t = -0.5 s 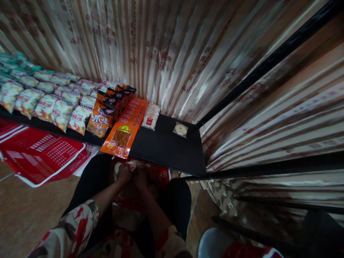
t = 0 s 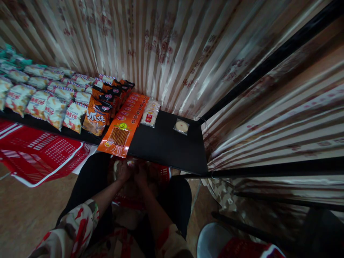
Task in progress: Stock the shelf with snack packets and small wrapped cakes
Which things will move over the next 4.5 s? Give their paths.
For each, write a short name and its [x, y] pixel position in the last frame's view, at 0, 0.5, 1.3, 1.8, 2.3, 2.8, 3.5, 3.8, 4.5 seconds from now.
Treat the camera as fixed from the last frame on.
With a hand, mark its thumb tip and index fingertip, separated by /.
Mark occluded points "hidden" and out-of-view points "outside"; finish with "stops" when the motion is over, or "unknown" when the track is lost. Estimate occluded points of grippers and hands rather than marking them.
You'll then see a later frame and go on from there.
round wrapped cake with red label: [132, 164] [133, 168] [140, 180] [159, 158] [164, 138] [167, 128] [168, 115] [170, 111] [168, 109]
left hand: [129, 166]/[127, 161] [128, 170]/[127, 167] [136, 174]/[136, 172] [155, 153]/[154, 150] [159, 136]/[158, 133] [162, 134]/[162, 126] [166, 128]/[168, 120] [168, 126]/[169, 118] [168, 122]/[168, 114]
right hand: [136, 170]/[135, 164] [139, 171]/[137, 165] [148, 176]/[147, 169] [164, 157]/[165, 151] [168, 142]/[168, 138] [169, 133]/[169, 130] [172, 119]/[177, 114] [174, 117]/[177, 111] [172, 112]/[171, 109]

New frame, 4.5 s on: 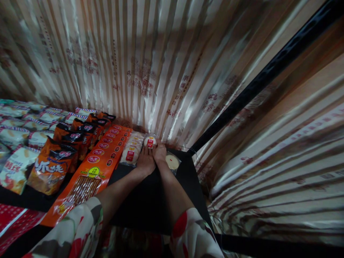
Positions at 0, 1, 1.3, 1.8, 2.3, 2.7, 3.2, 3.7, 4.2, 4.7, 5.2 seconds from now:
round wrapped cake with red label: [172, 162] [169, 160] [167, 160] [164, 160] [159, 162] [159, 166] [158, 166] [159, 162] [160, 162] [168, 151] [165, 147]
left hand: [152, 158]/[152, 147] [162, 169]/[163, 160] [163, 172]/[162, 160] [160, 165]/[161, 162] [153, 159]/[154, 158] [156, 165]/[156, 159] [154, 163]/[155, 158] [155, 161]/[153, 156] [155, 160]/[159, 153] [155, 158]/[157, 149] [157, 156]/[156, 148]
right hand: [156, 145]/[155, 141] [172, 163]/[178, 156] [170, 161]/[178, 156] [172, 156]/[168, 155] [165, 161]/[164, 161] [164, 163]/[162, 160] [164, 163]/[164, 156] [164, 164]/[165, 167] [165, 161]/[166, 157] [172, 153]/[171, 154] [169, 148]/[170, 150]

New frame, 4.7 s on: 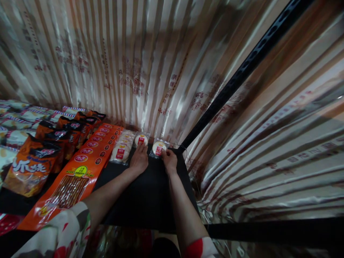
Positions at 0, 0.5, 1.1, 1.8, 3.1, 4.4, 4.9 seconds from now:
round wrapped cake with red label: [159, 148] [156, 145] [153, 143] stops
left hand: [146, 155]/[148, 147] [148, 153]/[147, 145] [148, 153]/[146, 146] [145, 153]/[145, 146] [146, 165]/[148, 158] [87, 249]/[92, 243] unknown
right hand: [163, 149]/[162, 151] [160, 145]/[161, 147] [156, 143]/[157, 145] [155, 144]/[157, 143] [152, 158]/[149, 153] [101, 246]/[96, 238] [99, 245]/[98, 235]

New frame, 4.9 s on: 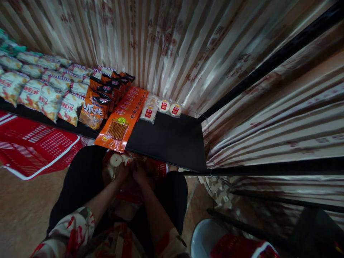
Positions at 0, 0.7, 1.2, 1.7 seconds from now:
round wrapped cake with red label: [130, 163] [131, 165] [132, 168] [135, 173]
right hand: [134, 168]/[133, 164] [137, 165]/[136, 162] [139, 170]/[137, 166] [144, 174]/[142, 167]

